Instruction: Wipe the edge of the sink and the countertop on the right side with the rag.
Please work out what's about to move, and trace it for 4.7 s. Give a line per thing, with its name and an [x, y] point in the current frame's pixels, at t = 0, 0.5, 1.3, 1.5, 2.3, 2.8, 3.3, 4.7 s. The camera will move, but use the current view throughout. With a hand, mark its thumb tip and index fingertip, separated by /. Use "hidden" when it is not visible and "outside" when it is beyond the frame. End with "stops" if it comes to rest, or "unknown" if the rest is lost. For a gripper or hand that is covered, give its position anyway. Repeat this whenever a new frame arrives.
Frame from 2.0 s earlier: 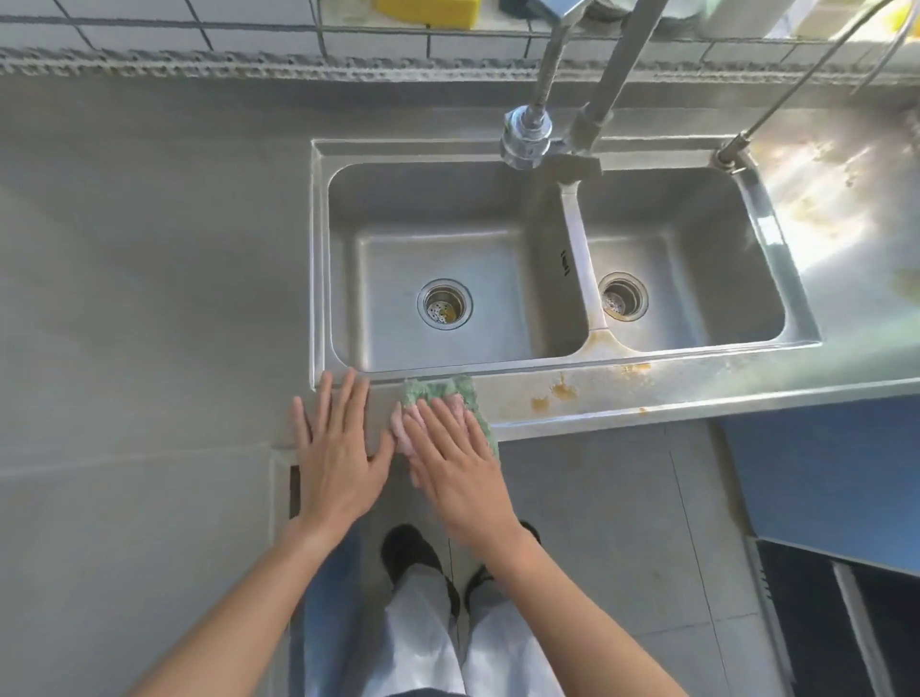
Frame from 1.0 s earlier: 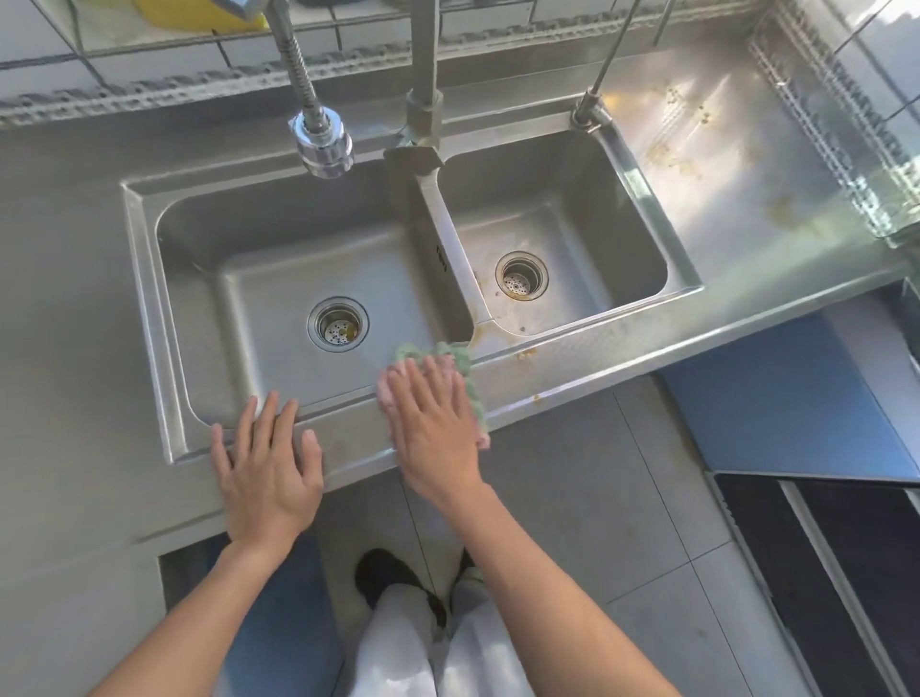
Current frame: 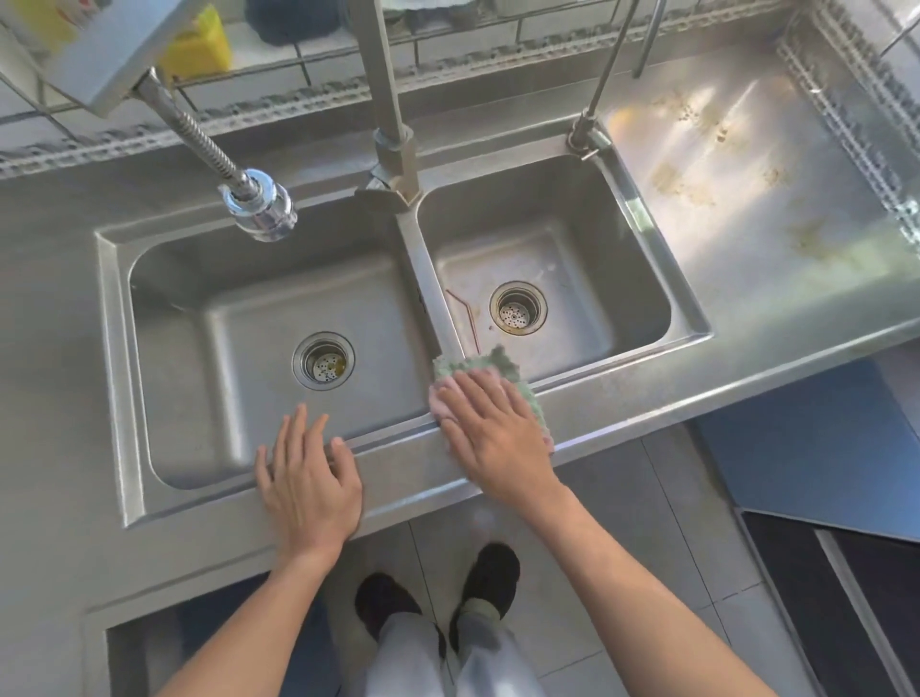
pink and green rag: [489, 392] [484, 397] [456, 449] [563, 411] [648, 376] [736, 328] [818, 336] [911, 287]
left hand: [332, 444]/[320, 424] [329, 441]/[324, 424] [336, 441]/[329, 429] [374, 433]/[370, 408] [554, 386]/[531, 365] [554, 388]/[531, 374] [555, 387]/[531, 373] [712, 291]/[663, 260]
right hand: [451, 417]/[448, 386] [448, 415]/[446, 402] [419, 501]/[411, 454] [523, 444]/[521, 402] [600, 396]/[604, 359] [686, 334]/[687, 305] [773, 354]/[775, 320] [871, 289]/[888, 253]

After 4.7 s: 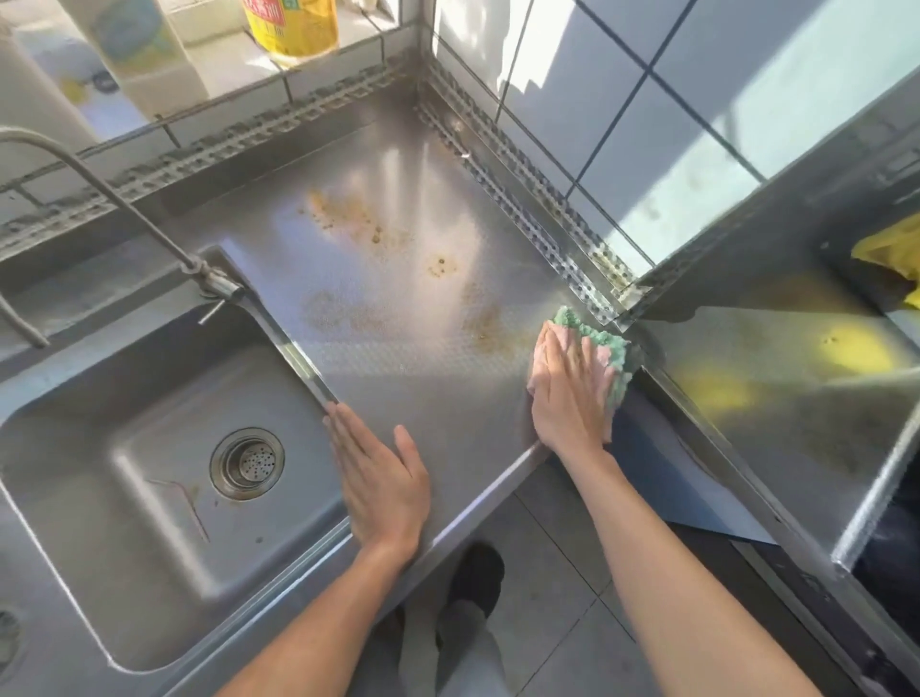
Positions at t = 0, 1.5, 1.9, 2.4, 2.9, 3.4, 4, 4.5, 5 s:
pink and green rag: [581, 359] [470, 331] [457, 233] [482, 258] [416, 296] [340, 280] [304, 281] [400, 179] [402, 156]
left hand: [396, 431]/[336, 411] [339, 377]/[302, 391] [343, 380]/[306, 392] [344, 382]/[308, 394] [341, 376]/[305, 395] [340, 376]/[301, 391] [341, 377]/[302, 389] [306, 343]/[265, 367] [293, 311]/[269, 344]
right hand: [550, 370]/[556, 325] [466, 378]/[440, 349] [426, 262]/[422, 227] [461, 289]/[450, 258] [428, 345]/[398, 326] [336, 329]/[298, 307] [298, 331]/[260, 309] [372, 208]/[359, 176] [383, 194]/[367, 164]

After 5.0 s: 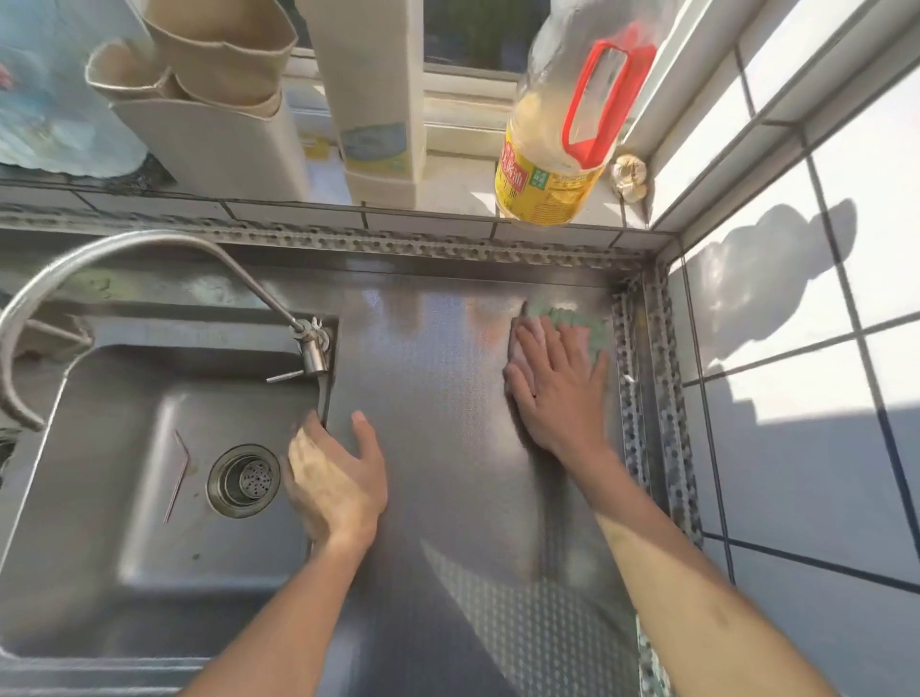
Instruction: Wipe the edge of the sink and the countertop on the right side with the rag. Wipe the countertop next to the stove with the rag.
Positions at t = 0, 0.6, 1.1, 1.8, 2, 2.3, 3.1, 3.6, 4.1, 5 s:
pink and green rag: [561, 342] [515, 336] [464, 367] [485, 499] [601, 485] [473, 481] [412, 587] outside outside outside
left hand: [351, 417]/[315, 424] [353, 415]/[315, 420] [355, 414]/[314, 418] [347, 486]/[320, 464] [353, 554]/[311, 506] [353, 560]/[313, 510] outside/[274, 669] outside outside outside
right hand: [514, 366]/[523, 324] [479, 367]/[479, 330] [440, 408]/[431, 368] [453, 555]/[444, 502] [561, 503]/[574, 457] [417, 517]/[426, 461] [349, 633]/[362, 566] outside outside outside

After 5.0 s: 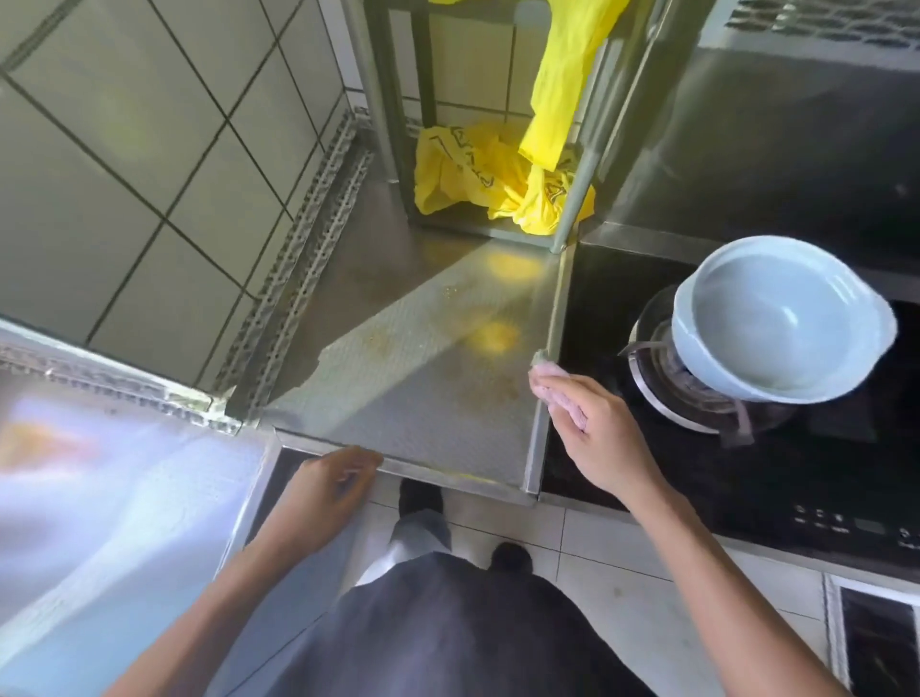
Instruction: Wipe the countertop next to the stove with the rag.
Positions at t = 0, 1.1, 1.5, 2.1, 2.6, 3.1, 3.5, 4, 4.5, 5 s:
pink and green rag: [555, 388] [447, 381] [491, 320] [482, 326] [412, 369] [340, 364] [459, 315] [519, 339] [442, 291] [487, 256]
left hand: [369, 469]/[381, 465] [360, 427]/[374, 400] [358, 435]/[350, 400] [321, 429]/[318, 401] [305, 449]/[306, 422] [300, 441]/[307, 423] [328, 389]/[331, 372] [343, 358]/[325, 333] stops
right hand: [555, 407]/[535, 383] [428, 426]/[427, 387] [459, 351]/[464, 324] [464, 360]/[459, 331] [408, 410]/[399, 380] [337, 406]/[319, 376] [424, 335]/[434, 303] [494, 365]/[499, 333] [421, 325]/[419, 297] [452, 281]/[458, 258]

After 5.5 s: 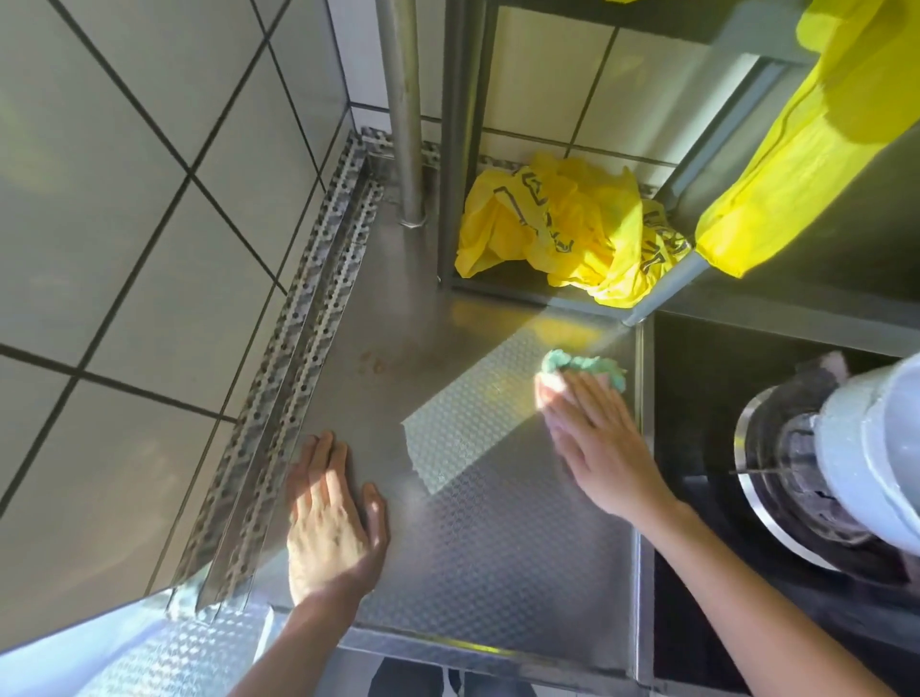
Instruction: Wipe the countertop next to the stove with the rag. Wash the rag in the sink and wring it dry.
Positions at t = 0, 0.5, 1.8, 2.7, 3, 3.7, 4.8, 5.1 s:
pink and green rag: [579, 382] [480, 384] [366, 387] [509, 373] [592, 376] [522, 564] [776, 664] outside
left hand: [366, 490]/[336, 450] [364, 488]/[335, 448] [367, 491]/[335, 447] [365, 487]/[334, 448] [364, 488]/[335, 450] [296, 609]/[299, 560] outside outside
right hand: [562, 427]/[548, 392] [468, 434]/[450, 400] [376, 434]/[343, 415] [489, 418]/[484, 383] [541, 393]/[555, 362] [508, 622]/[494, 567] [796, 691]/[735, 650] outside

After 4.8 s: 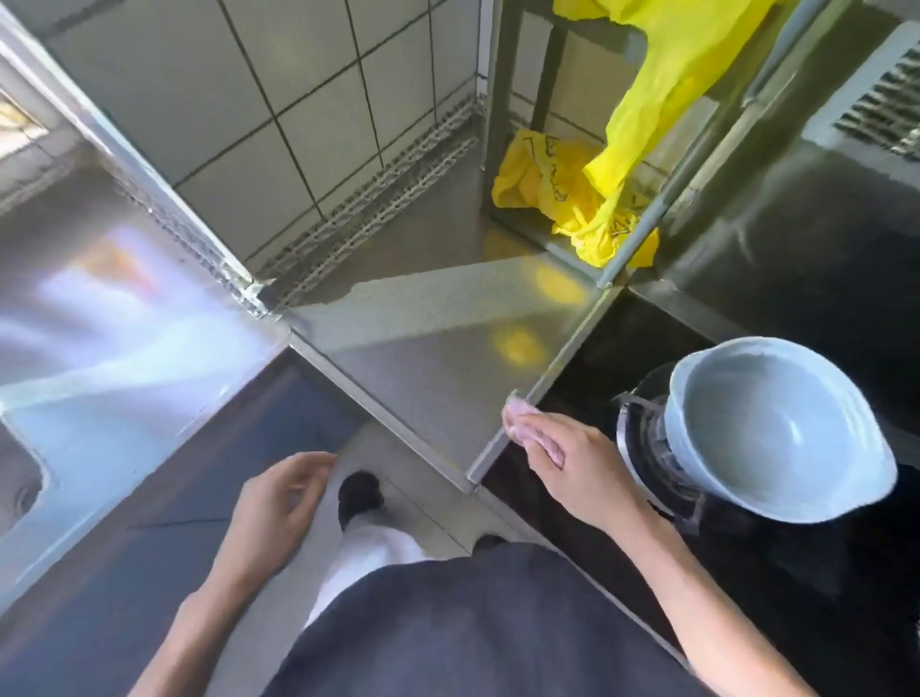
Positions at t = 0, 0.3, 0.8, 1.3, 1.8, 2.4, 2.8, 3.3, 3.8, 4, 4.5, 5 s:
pink and green rag: [529, 428] [499, 488] outside outside outside outside outside outside outside outside outside outside
left hand: [325, 475]/[339, 469] [299, 678]/[311, 666] outside outside outside outside outside outside outside outside outside outside
right hand: [529, 438]/[513, 418] [502, 509]/[482, 494] outside outside outside outside outside outside outside outside outside outside

